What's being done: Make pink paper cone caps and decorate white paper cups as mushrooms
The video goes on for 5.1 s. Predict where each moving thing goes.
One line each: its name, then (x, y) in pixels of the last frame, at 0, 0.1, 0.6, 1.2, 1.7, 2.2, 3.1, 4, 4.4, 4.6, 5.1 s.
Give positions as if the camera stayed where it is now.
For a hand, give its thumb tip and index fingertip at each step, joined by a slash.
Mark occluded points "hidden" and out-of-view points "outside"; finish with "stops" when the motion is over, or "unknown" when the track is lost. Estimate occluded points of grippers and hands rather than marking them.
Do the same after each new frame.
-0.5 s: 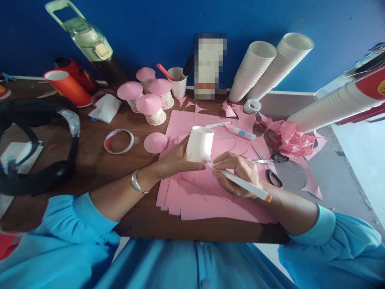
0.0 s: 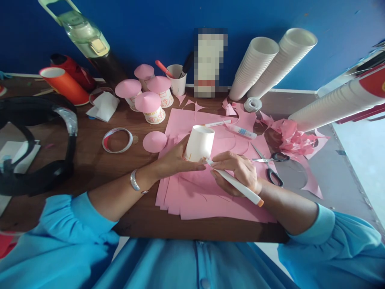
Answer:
left hand: (211, 168)/(208, 138) (211, 168)/(208, 138) (210, 168)/(207, 138) (209, 169)/(207, 141) (207, 170)/(207, 140) (207, 170)/(207, 141) (202, 167)/(207, 148) stops

